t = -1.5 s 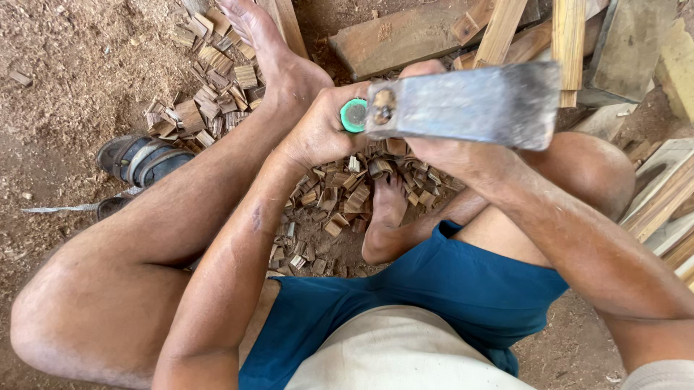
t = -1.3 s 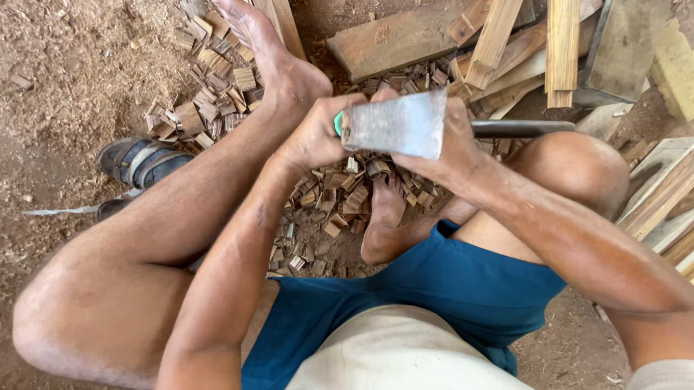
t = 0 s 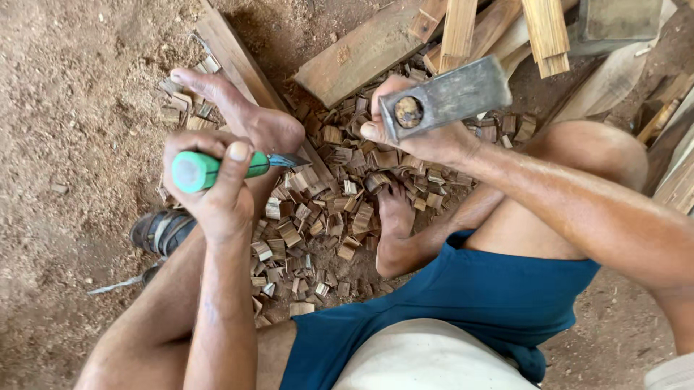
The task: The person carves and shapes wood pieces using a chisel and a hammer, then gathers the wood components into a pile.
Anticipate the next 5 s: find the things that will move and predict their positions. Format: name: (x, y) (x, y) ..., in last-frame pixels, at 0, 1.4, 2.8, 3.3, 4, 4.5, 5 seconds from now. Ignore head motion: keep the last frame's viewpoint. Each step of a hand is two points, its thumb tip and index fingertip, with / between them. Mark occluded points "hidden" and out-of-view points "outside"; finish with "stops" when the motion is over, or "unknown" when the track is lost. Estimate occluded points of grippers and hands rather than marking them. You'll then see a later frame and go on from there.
green-handled chisel: (222, 167) (278, 209) hidden hidden (279, 165) (295, 185) hidden
steel adze hammer with dark handle: (445, 100) (407, 132) (342, 181) (334, 185) (364, 101) (372, 93) (323, 181)
left hand: (241, 147)/(217, 149) (308, 209)/(298, 199) (267, 143)/(209, 85) (279, 134)/(203, 73) (309, 164)/(289, 144) (322, 190)/(316, 181) (326, 186)/(320, 164)
right hand: (362, 135)/(378, 119) (371, 151)/(385, 142) (336, 173)/(323, 155) (335, 166)/(333, 154) (345, 148)/(355, 126) (345, 146)/(349, 115) (332, 164)/(328, 148)

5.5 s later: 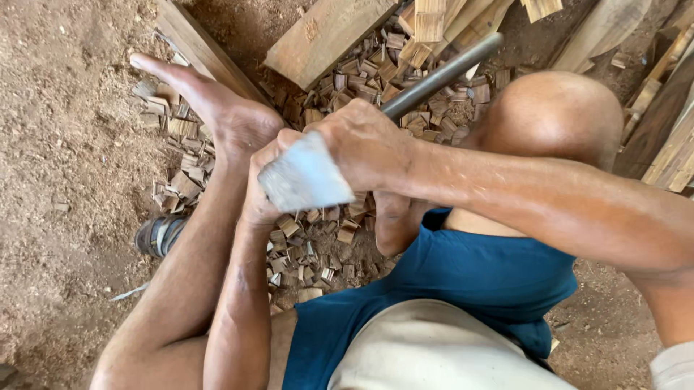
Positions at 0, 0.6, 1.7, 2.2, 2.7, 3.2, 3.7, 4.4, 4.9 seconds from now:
green-handled chisel: hidden hidden (207, 201) (214, 208) (226, 211) (230, 206) (256, 155) (260, 158) (261, 146)
steel adze hammer with dark handle: (312, 168) (326, 127) (377, 11) (380, 21) (379, 30) (376, 33) (379, 21) (501, 52) (435, 50)
left hand: (313, 176)/(308, 159) (301, 156)/(295, 137) (231, 202)/(188, 183) (253, 189)/(228, 192) (266, 194)/(244, 201) (270, 190)/(249, 196) (294, 154)/(276, 145) (295, 155)/(276, 146) (297, 148)/(279, 135)
right hand: (316, 152)/(327, 155) (285, 161)/(280, 139) (305, 73)/(320, 57) (310, 80)/(319, 63) (307, 88)/(318, 71) (309, 94)/(317, 75) (252, 105)/(306, 94) (283, 123)/(275, 93) (282, 143)/(258, 128)

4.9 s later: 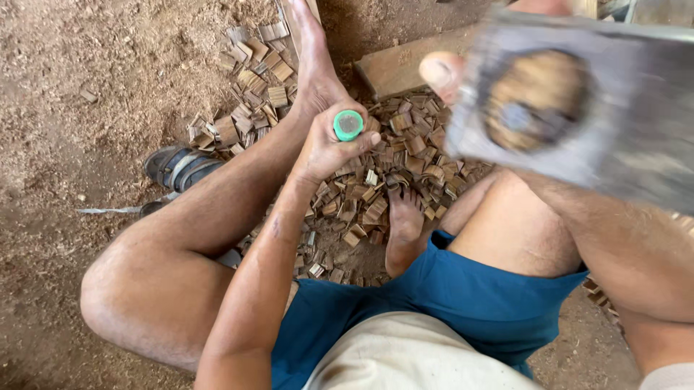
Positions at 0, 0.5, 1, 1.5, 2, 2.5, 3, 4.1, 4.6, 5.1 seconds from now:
green-handled chisel: (348, 126) (326, 130) (319, 151) (327, 148) (336, 145) (343, 145) (345, 139) (322, 157) (324, 158) (333, 157)
steel adze hammer with dark handle: (586, 108) (463, 140) (551, 28) (529, 34) (401, 123) (422, 100) (454, 96) (521, 50) (515, 52) (517, 68)
left hand: (378, 142)/(368, 124) (356, 142)/(347, 127) (351, 159)/(339, 152) (357, 158)/(347, 151) (367, 157)/(368, 136) (370, 153)/(369, 135) (370, 152)/(369, 128) (356, 163)/(343, 158) (357, 166)/(344, 161) (363, 167)/(353, 161)
right hand: (412, 124)/(405, 103) (411, 111)/(412, 97) (482, 20)/(499, 55) (465, 46)/(477, 73) (419, 130)/(431, 131) (415, 111)/(414, 107) (416, 113)/(413, 105) (443, 85)/(459, 88) (434, 90)/(452, 82) (418, 108)/(431, 83)

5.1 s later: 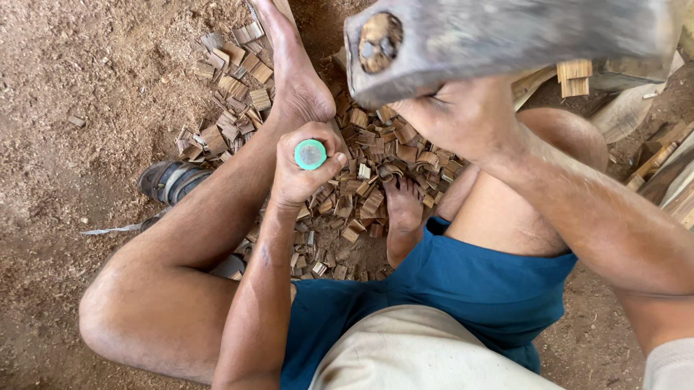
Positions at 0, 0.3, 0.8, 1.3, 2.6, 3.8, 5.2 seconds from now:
steel adze hammer with dark handle: (488, 38) (354, 122) (343, 114) (342, 138) (449, 33) (376, 129) (418, 126)
left hand: (343, 160)/(331, 155) (352, 159)/(347, 138) (349, 152)/(343, 133) (346, 144)/(343, 134) (338, 159)/(323, 154) (351, 155)/(344, 129) (357, 145)/(352, 135)
right hand: (387, 94)/(397, 65) (373, 129)/(375, 107) (372, 127)/(373, 108) (361, 132)/(369, 117) (386, 97)/(395, 60) (379, 128)/(372, 115) (384, 123)/(380, 106)

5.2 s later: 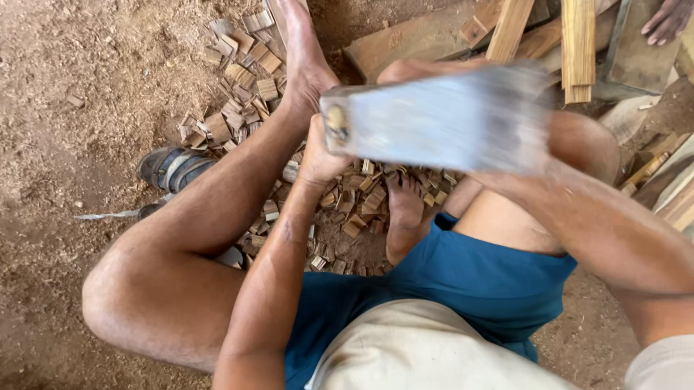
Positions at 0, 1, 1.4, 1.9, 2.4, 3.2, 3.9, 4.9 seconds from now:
steel adze hammer with dark handle: (434, 119) (440, 86) (538, 70) (477, 86) (446, 114) (385, 137) (382, 149) (372, 142)
left hand: (370, 139)/(365, 129) (344, 134)/(340, 121) (351, 129)/(336, 116) (343, 145)/(347, 123) (365, 140)/(357, 123) (367, 144)/(360, 123) (367, 144)/(361, 134) (371, 140)/(365, 129)
right hand: (402, 115)/(399, 99) (398, 108)/(406, 98) (419, 81)/(437, 74) (386, 115)/(394, 78) (373, 126)/(386, 100) (374, 123)/(384, 127) (371, 143)/(386, 123) (374, 140)/(391, 121)

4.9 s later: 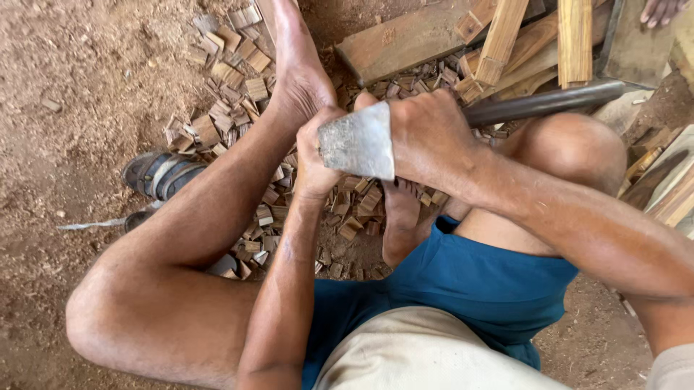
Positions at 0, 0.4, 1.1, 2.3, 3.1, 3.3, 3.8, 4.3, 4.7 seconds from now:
steel adze hammer with dark handle: (361, 142) (362, 144) (358, 154) (390, 155) (380, 163) (363, 165) (371, 164) (389, 127) (387, 134)
left hand: (359, 139)/(352, 127) (361, 141)/(353, 126) (357, 139)/(352, 130) (351, 136)/(342, 125) (353, 144)/(347, 134) (356, 147)/(347, 134) (355, 146)/(350, 136) (328, 147)/(329, 127) (331, 147)/(326, 130)
right hand: (363, 139)/(380, 120) (357, 130)/(377, 116) (349, 135)/(372, 119) (356, 150)/(381, 119) (350, 146)/(380, 129) (349, 137)/(371, 120) (351, 144)/(375, 128) (365, 132)/(374, 120) (368, 125)/(389, 115)

